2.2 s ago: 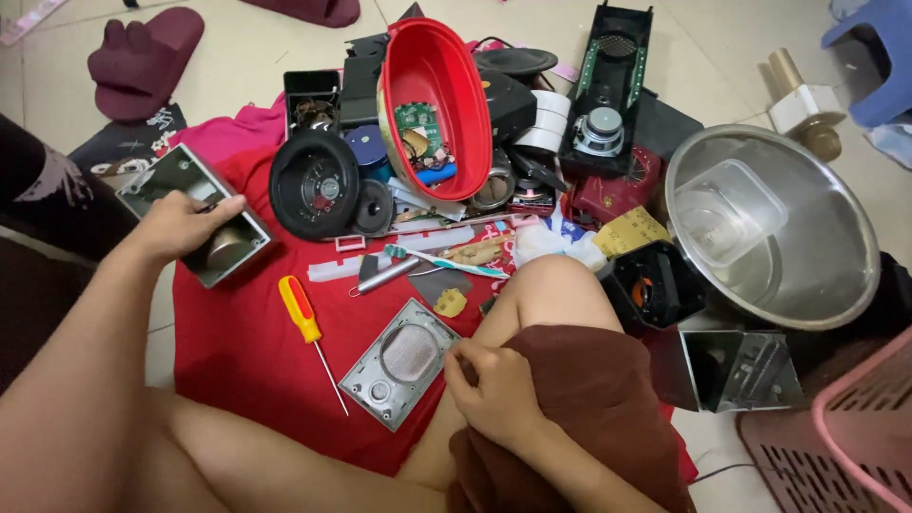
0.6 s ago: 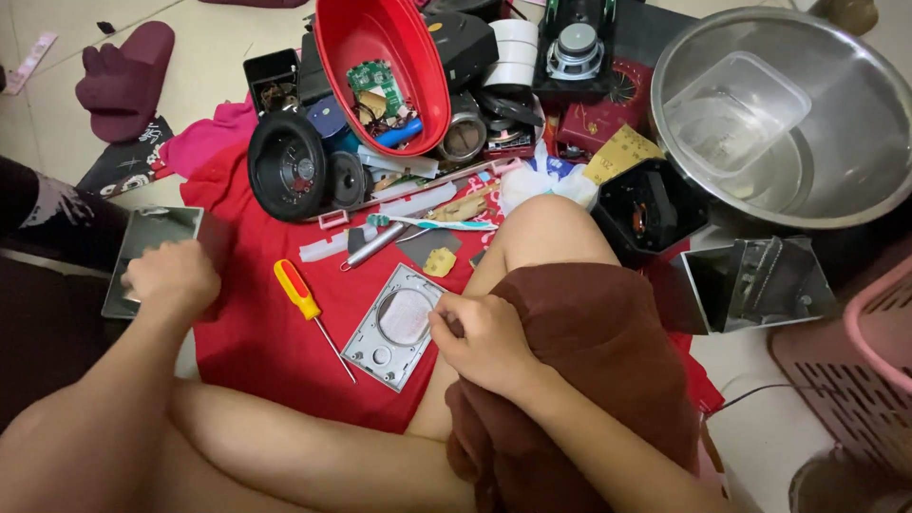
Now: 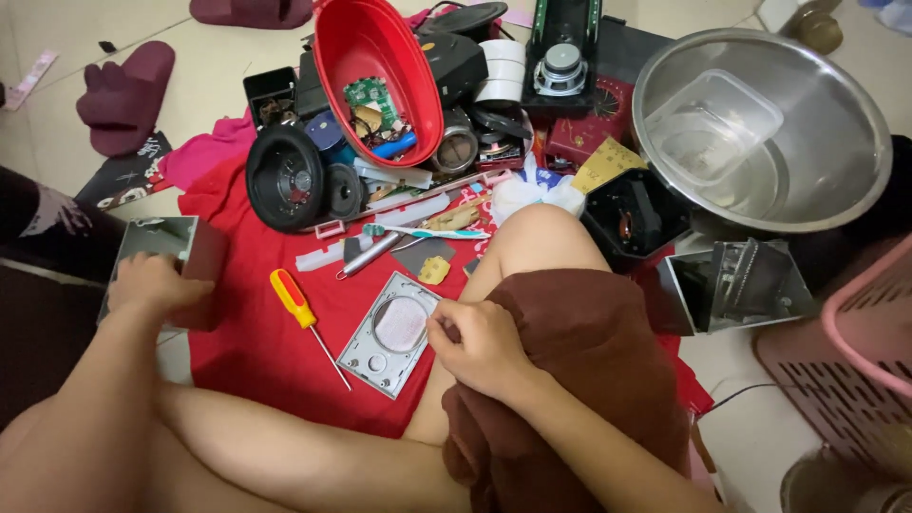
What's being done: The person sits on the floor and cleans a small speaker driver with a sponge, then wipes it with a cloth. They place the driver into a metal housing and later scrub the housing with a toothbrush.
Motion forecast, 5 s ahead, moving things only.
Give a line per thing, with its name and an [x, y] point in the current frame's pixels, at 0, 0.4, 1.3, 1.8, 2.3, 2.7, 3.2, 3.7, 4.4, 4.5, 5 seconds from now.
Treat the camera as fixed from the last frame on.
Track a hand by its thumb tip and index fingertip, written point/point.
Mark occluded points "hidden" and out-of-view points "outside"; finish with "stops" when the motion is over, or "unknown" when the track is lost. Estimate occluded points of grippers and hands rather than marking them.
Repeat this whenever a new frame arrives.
gray speaker front panel with round cutout: [393, 333] [393, 333] [393, 333] [386, 337] [387, 342] [385, 350] [396, 372] [396, 372] [390, 375] [384, 372] [382, 345]
left hand: [208, 287]/[176, 273] [206, 284]/[167, 256] [428, 342]/[418, 327] [438, 344]/[435, 347] [433, 350]/[427, 344] [424, 362]/[417, 349] [378, 331]/[371, 319] [332, 323]/[313, 308] [386, 312]/[363, 298] [395, 318]/[370, 301] [387, 294]/[376, 282]
right hand: [434, 326]/[441, 333] [433, 329]/[443, 338] [454, 380]/[481, 388] [468, 389]/[481, 398] [461, 391]/[478, 398] [459, 390]/[476, 398] [457, 389]/[477, 399] [461, 390]/[481, 400] [452, 371]/[468, 367] [445, 366]/[459, 358] [456, 232]/[444, 201]

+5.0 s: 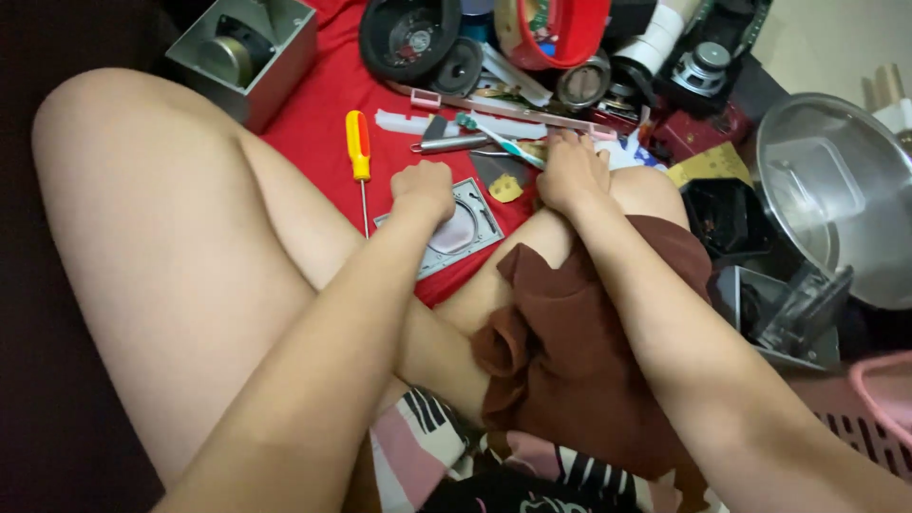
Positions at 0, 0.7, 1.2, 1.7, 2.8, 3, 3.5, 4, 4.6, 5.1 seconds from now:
gray speaker front panel with round cutout: [450, 232] [445, 239] [451, 241] [457, 233] [466, 252] stops
screwdriver with beige wrapped handle: [530, 150] [521, 162] [556, 145] [521, 216] [511, 239] [510, 239] [506, 238] [505, 234] [543, 243] [542, 246]
left hand: [442, 205]/[435, 191] [477, 235]/[457, 197] [494, 231]/[478, 188] [463, 177]/[455, 158] [469, 212]/[464, 178] [469, 212]/[465, 177] [468, 216]/[466, 183] [469, 218]/[468, 184] [476, 223]/[481, 190] [473, 207]/[477, 186]
right hand: [546, 176]/[546, 145] [539, 165]/[537, 150] [571, 184]/[576, 138] [515, 230]/[517, 213] [500, 254]/[518, 251] [501, 255]/[518, 250] [501, 250]/[512, 243] [499, 248]/[509, 241] [538, 230]/[547, 228] [540, 231]/[540, 230]

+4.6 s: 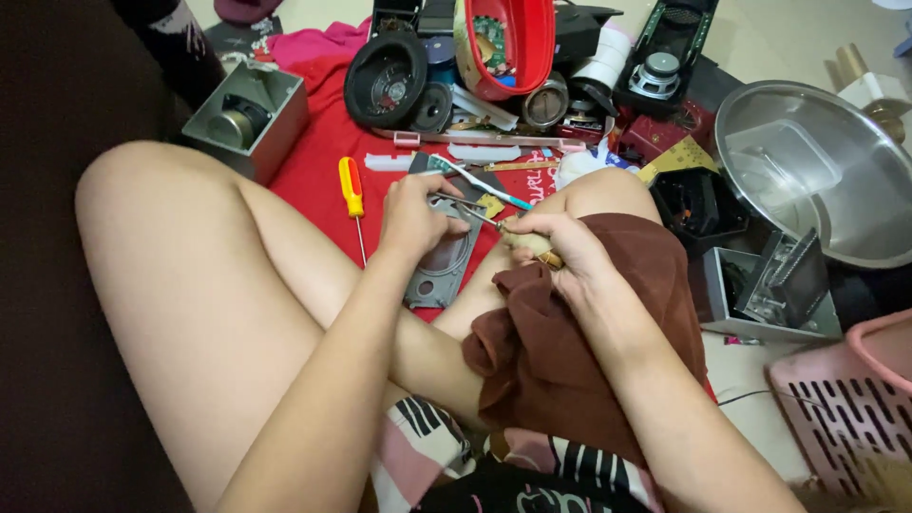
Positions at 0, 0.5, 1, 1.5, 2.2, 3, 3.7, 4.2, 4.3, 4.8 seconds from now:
gray speaker front panel with round cutout: [443, 254] [433, 252] [418, 254] [418, 257] [442, 249] [418, 199] [420, 196] [414, 198] [406, 199] [416, 222]
screwdriver with beige wrapped handle: [524, 242] [525, 245] [522, 245] [522, 246] [521, 240] [488, 256] [459, 256] [458, 247] [455, 273] [472, 256]
left hand: [459, 232]/[459, 202] [453, 218]/[455, 198] [419, 205]/[415, 201] [409, 196]/[407, 199] [449, 240]/[427, 209] [411, 185]/[398, 176] [415, 184]/[400, 176] [406, 187]/[384, 179] [401, 187]/[380, 179] [412, 212]/[393, 203]
right hand: [510, 227]/[520, 225] [512, 227]/[514, 227] [503, 225]/[518, 225] [503, 227]/[514, 227] [505, 218]/[512, 220] [475, 268]/[479, 249] [456, 271]/[457, 255] [461, 284]/[461, 266] [461, 290]/[459, 269] [465, 264]/[469, 248]

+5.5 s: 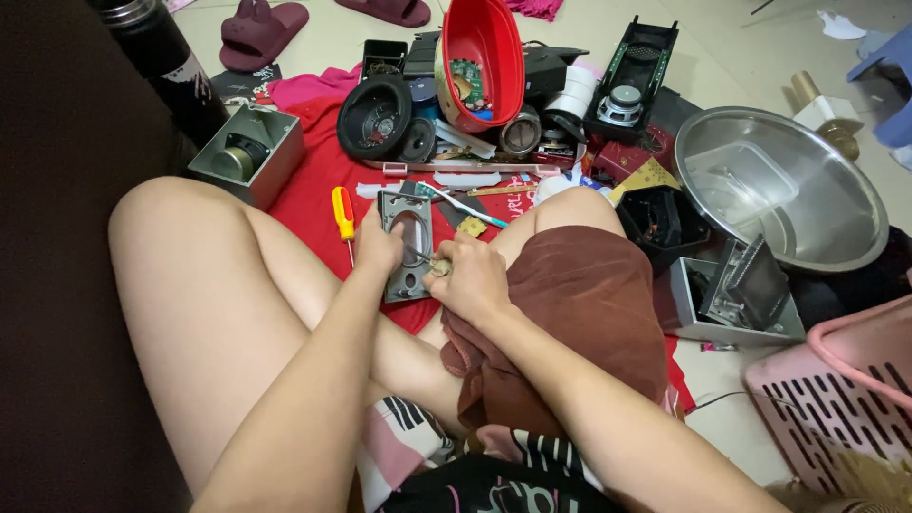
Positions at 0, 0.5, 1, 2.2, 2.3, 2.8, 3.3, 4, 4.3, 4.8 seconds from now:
gray speaker front panel with round cutout: [408, 245] [416, 239] [426, 237] [373, 226] [374, 229] [405, 235] [462, 221] [541, 251] [554, 236] [561, 234]
screwdriver with beige wrapped handle: [440, 266] [436, 265] [436, 271] [477, 210] [475, 211] [449, 224] [414, 241] stops
brown cloth: [567, 335] [567, 335] [567, 335] [567, 335] [567, 335] [567, 335] [567, 335] [554, 355] [542, 346] [525, 325]
left hand: [404, 225]/[385, 203] [415, 219]/[394, 175] [419, 219]/[407, 194] [336, 178]/[356, 198] [335, 179]/[360, 202] [375, 193]/[412, 208] [429, 295]/[415, 305] [484, 287]/[473, 297] [495, 321]/[475, 314] [472, 231]/[465, 221]
right hand: [432, 278]/[437, 262] [428, 279]/[437, 263] [435, 284]/[437, 269] [472, 219]/[473, 196] [465, 215]/[477, 182] [435, 264]/[430, 240] [500, 241]/[498, 225] [608, 209]/[583, 212] [595, 212]/[589, 222] [585, 224]/[591, 206]

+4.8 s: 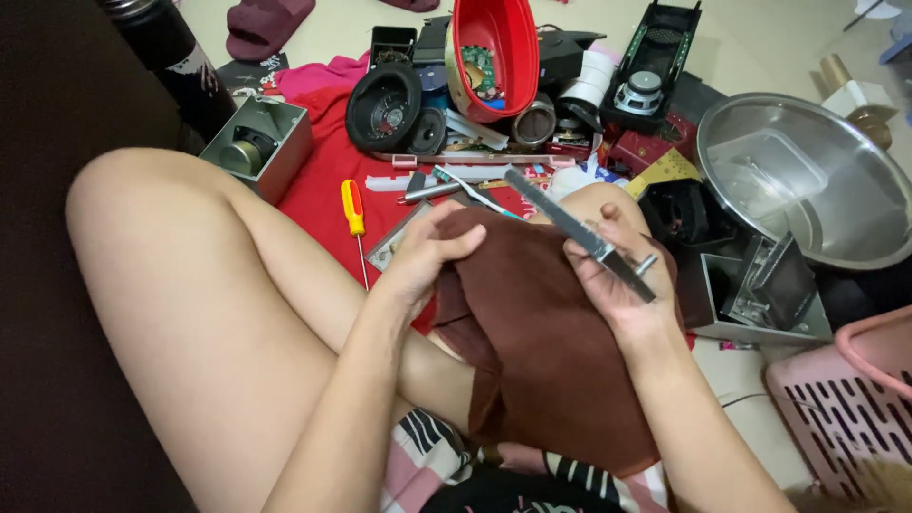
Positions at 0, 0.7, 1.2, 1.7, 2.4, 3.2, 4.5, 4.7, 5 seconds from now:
gray speaker front panel with round cutout: [579, 234] [552, 256] [558, 260] [548, 255] [480, 314] [545, 277] [534, 265] [542, 281] [544, 288]
brown cloth: [544, 339] [527, 323] [537, 338] [546, 337] [565, 341] [522, 345] [542, 341] stops
left hand: [485, 231]/[478, 220] [446, 216]/[449, 209] [514, 290]/[508, 285] [523, 303]/[519, 286] [495, 321]/[493, 307] [471, 284]/[482, 265] [463, 223]/[496, 255] [485, 256]/[494, 279] [494, 249]/[504, 283]
right hand: [605, 223]/[611, 204] [592, 235]/[596, 215] [599, 232]/[600, 215] [590, 232]/[588, 215] [531, 241]/[528, 235] [591, 208]/[591, 221] [576, 229]/[588, 227] [579, 252]/[592, 248] [583, 253]/[590, 250]

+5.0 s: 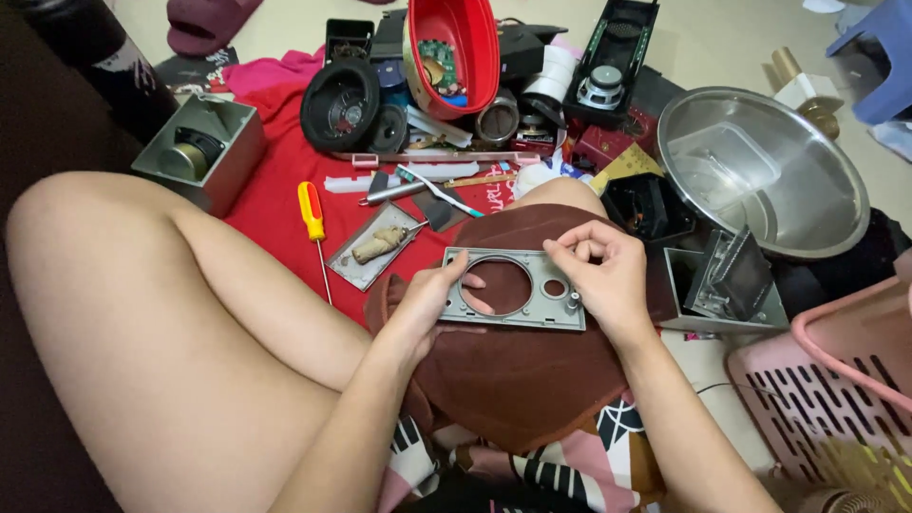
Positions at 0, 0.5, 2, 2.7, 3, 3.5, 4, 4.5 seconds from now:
gray speaker front panel with round cutout: [513, 288] [508, 289] [495, 288] [484, 289] [483, 288] [483, 286] [481, 286] [487, 279]
teal and white toothbrush: [439, 191] [439, 191] [532, 111] [770, 195] [753, 228] [763, 212] [750, 237] [555, 192]
left hand: [461, 250]/[473, 283] [457, 255]/[467, 286] [447, 257]/[452, 274] [437, 262]/[452, 275] [438, 262]/[453, 273] [438, 261]/[451, 273] [437, 261]/[450, 273] [423, 249]/[442, 261]
right hand: [549, 251]/[556, 247] [473, 193]/[469, 192] [558, 161]/[559, 148] [772, 238]/[789, 236] [777, 241]/[796, 239] [784, 230]/[805, 228] [774, 256]/[796, 251] [599, 205]/[596, 238]

